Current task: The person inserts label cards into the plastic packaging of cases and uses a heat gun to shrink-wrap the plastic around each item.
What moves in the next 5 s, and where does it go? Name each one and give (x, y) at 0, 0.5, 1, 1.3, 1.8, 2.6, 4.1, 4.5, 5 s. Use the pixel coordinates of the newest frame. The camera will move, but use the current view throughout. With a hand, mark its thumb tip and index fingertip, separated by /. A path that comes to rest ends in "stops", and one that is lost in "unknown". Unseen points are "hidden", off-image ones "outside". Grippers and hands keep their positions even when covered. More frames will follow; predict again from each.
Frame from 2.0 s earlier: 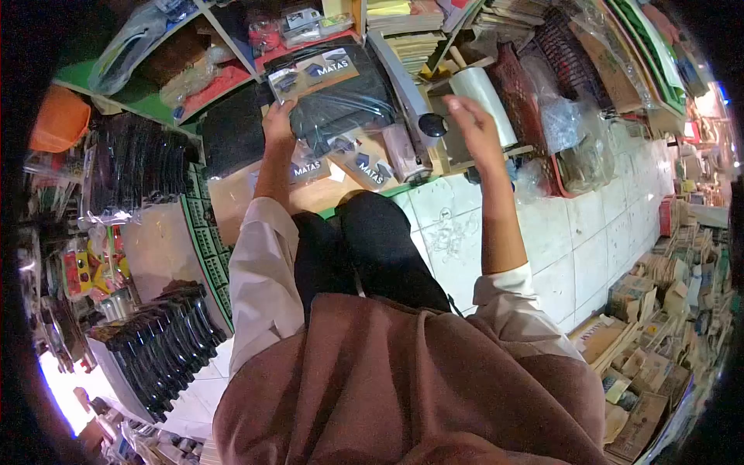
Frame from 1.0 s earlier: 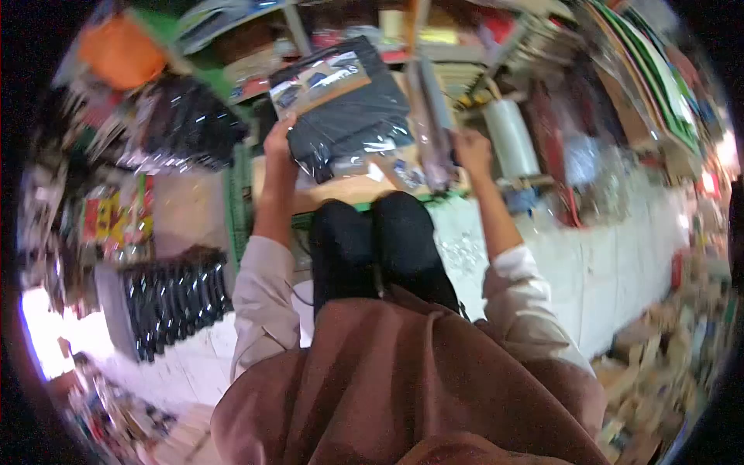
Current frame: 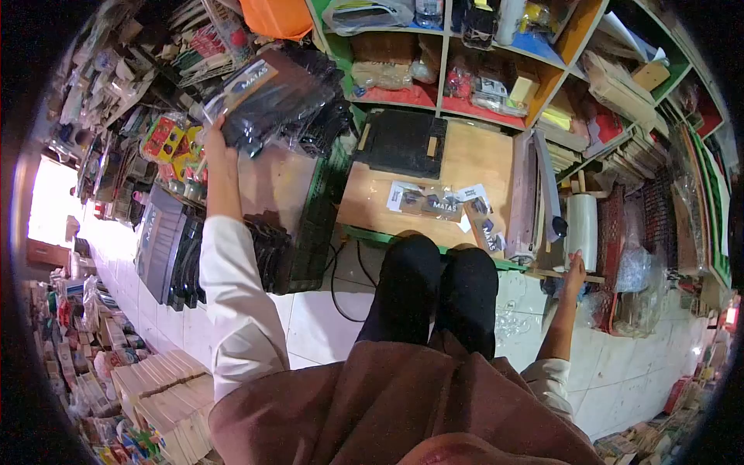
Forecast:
black case in clear plastic wrap: (270, 99) (281, 80) (265, 78) stops
black case in clear plastic wrap: (402, 142) (402, 142) (402, 142) (402, 142) (407, 143) (430, 283) (436, 362) stops
MATAS label card: (481, 219) (481, 219) (481, 219) (481, 219) (481, 219) (481, 219) (453, 297) (450, 310) (445, 317)
left hand: (224, 115)/(226, 112) (258, 87)/(239, 94) (324, 133)/(305, 123) (363, 163)/(357, 165) (354, 155)/(355, 161) (402, 245)/(397, 238) (474, 290)/(448, 245) (461, 318)/(466, 305) (459, 317)/(459, 312)
right hand: (581, 252)/(571, 253) (569, 253)/(566, 251) (536, 193)/(543, 182) (536, 244)/(539, 239) (444, 233)/(442, 231) (462, 264)/(450, 243) (487, 293)/(495, 290) (476, 323)/(480, 311) (478, 324)/(479, 318)

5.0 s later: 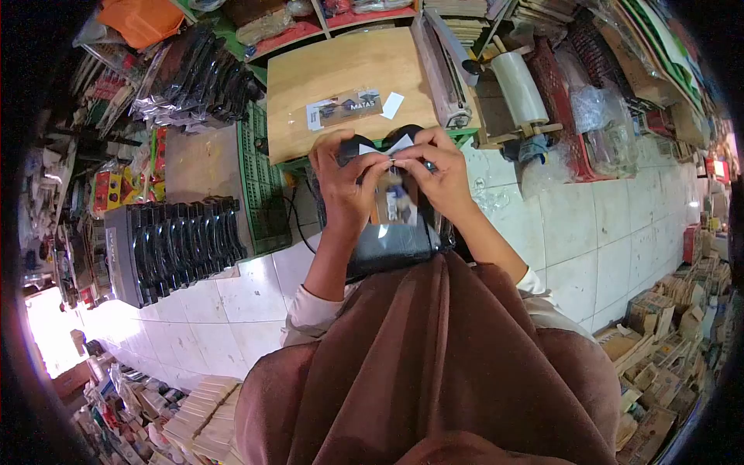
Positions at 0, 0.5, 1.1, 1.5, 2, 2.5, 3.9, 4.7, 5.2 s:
black case in clear plastic wrap: (389, 227) (389, 227) (389, 227) (389, 227) (389, 227) (389, 227) (370, 207) (366, 204) (364, 196)
MATAS label card: (393, 192) (385, 188) (387, 196) (390, 201) (385, 164) (398, 150) (357, 198) (348, 209) (347, 207)
left hand: (381, 161)/(376, 155) (366, 170)/(364, 165) (363, 167)/(367, 169) (367, 175)/(369, 174) (331, 161)/(332, 150) (357, 170)/(342, 143) (337, 159)/(332, 154) (356, 254)/(347, 246) (335, 207)/(316, 191)
right hand: (406, 162)/(403, 154) (399, 165)/(406, 157) (389, 167)/(396, 166) (395, 167)/(402, 170) (415, 174)/(412, 164) (435, 131)/(427, 125) (360, 155)/(346, 154) (357, 168)/(348, 165) (410, 148)/(406, 139)

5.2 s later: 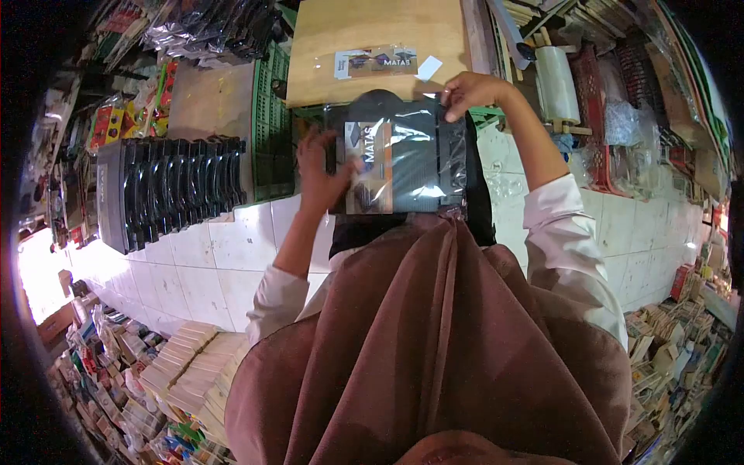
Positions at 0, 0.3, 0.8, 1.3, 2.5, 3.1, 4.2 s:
black case in clear plastic wrap: (395, 157) (397, 154) (425, 124) (376, 131) (447, 82) (448, 25) (448, 22)
MATAS label card: (369, 165) (369, 163) hidden hidden (441, 55) (438, 8) (443, 3)
grey heat sealer arm with black knob: (507, 28) (507, 28) (507, 28) (507, 28) (507, 28) (507, 28) (497, 6)
left hand: (356, 163)/(338, 142) (352, 92)/(353, 99) (336, 127)/(326, 124) (331, 128)/(318, 127) (416, 77)/(416, 76) (418, 30)/(417, 28) (428, 22)/(425, 21)
right hand: (448, 116)/(444, 106) (456, 109)/(449, 99) (525, 153)/(524, 125) (428, 125)/(428, 117) (503, 95)/(501, 93) (498, 33)/(500, 35) (499, 33)/(506, 32)

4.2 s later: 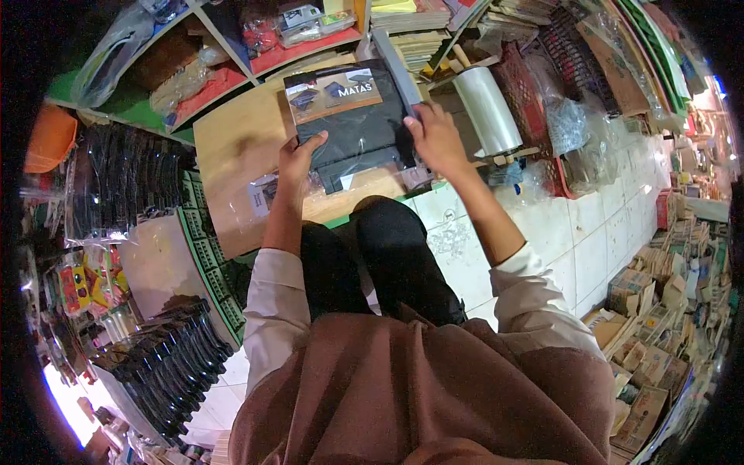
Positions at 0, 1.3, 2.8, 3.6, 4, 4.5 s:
black case in clear plastic wrap: (346, 126) (349, 120) (274, 122) stops
MATAS label card: (334, 94) (331, 94) (246, 117) (253, 119) stops
MATAS label card: (270, 193) (270, 193) (270, 193) (296, 191) (268, 238) (338, 311)
small white paper slip: (346, 181) (346, 181) (346, 181) (343, 179) (376, 222) hidden
grey heat sealer arm with black knob: (399, 77) (412, 89) (404, 91) (415, 82) stops
left hand: (323, 134)/(320, 130) (317, 139)/(313, 131) (262, 146)/(262, 145) (283, 208)/(266, 190) (259, 242)/(248, 225) (317, 336)/(304, 307)
right hand: (410, 119)/(418, 107) (423, 102)/(424, 102) (456, 136)/(457, 117) (350, 179)/(351, 154) (380, 216)/(377, 214) (457, 289)/(461, 231)

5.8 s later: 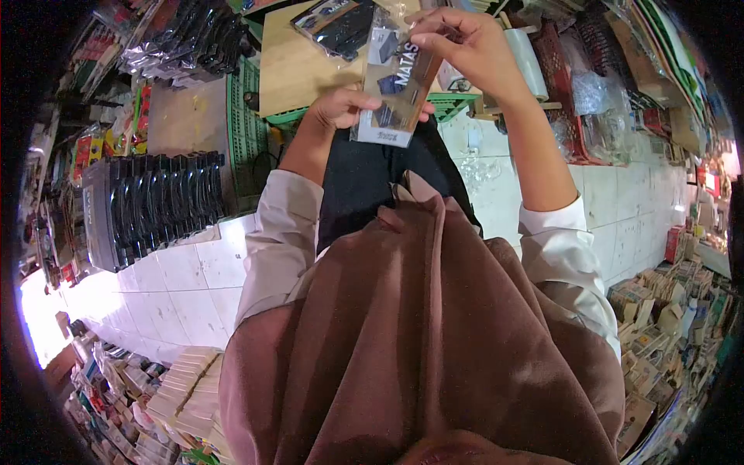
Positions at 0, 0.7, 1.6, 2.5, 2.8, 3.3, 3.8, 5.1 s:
MATAS label card: (398, 79) (459, 51) outside hidden hidden hidden hidden hidden
yellow and black heat gun: hidden hidden hidden (267, 121) (266, 114) (267, 135) (294, 74) (477, 47)
left hand: (380, 100)/(424, 93) (387, 222)/(395, 222) (345, 73)/(350, 76) (271, 138)/(266, 139) (281, 135)/(275, 136) (288, 167)/(281, 166) (317, 146)/(308, 135) (301, 15)/(314, 26)
right hand: (420, 37)/(413, 29) (492, 37)/(487, 34) outside (422, 53)/(425, 43) (418, 53)/(422, 42) (366, 55)/(366, 45) (300, 124)/(286, 109) (444, 88)/(451, 71)

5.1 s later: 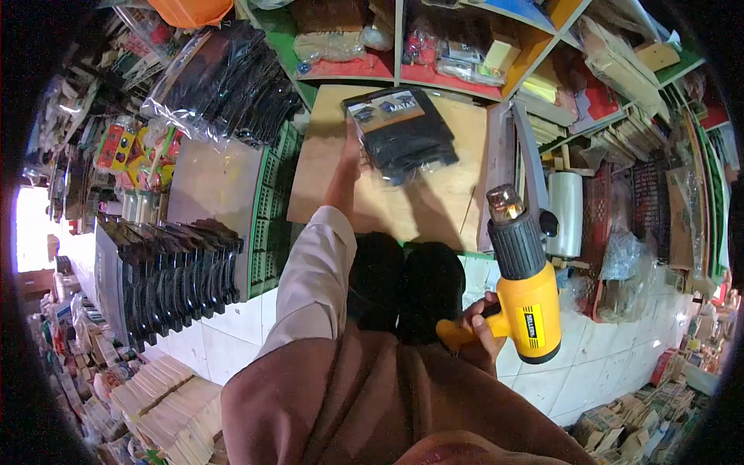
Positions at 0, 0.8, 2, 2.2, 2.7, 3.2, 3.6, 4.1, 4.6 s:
black case in clear plastic wrap: (401, 131) (339, 172) (240, 235) (237, 242) (236, 239) (228, 254) (228, 278) (228, 281) (259, 291)
MATAS label card: (386, 110) (291, 134) hidden hidden hidden hidden hidden hidden hidden
yellow and black heat gun: (525, 291) (650, 377) (422, 427) (438, 407) (433, 419) (438, 398) (465, 356) (459, 341) (524, 348)
left hand: (354, 120)/(367, 130) (259, 211)/(306, 179) (284, 275)/(319, 265) (276, 275)/(310, 263) (273, 278)/(307, 269) (264, 293)/(291, 269) (274, 308)/(303, 298) (273, 304)/(294, 299) (285, 309)/(302, 321)
right hand: (473, 321)/(489, 293) (609, 401)/(629, 359) (427, 444)/(437, 424) (429, 443)/(434, 418) (430, 444)/(435, 419) (439, 428)/(444, 400) (450, 401)/(452, 379) (452, 372)/(451, 355) (513, 394)/(506, 364)

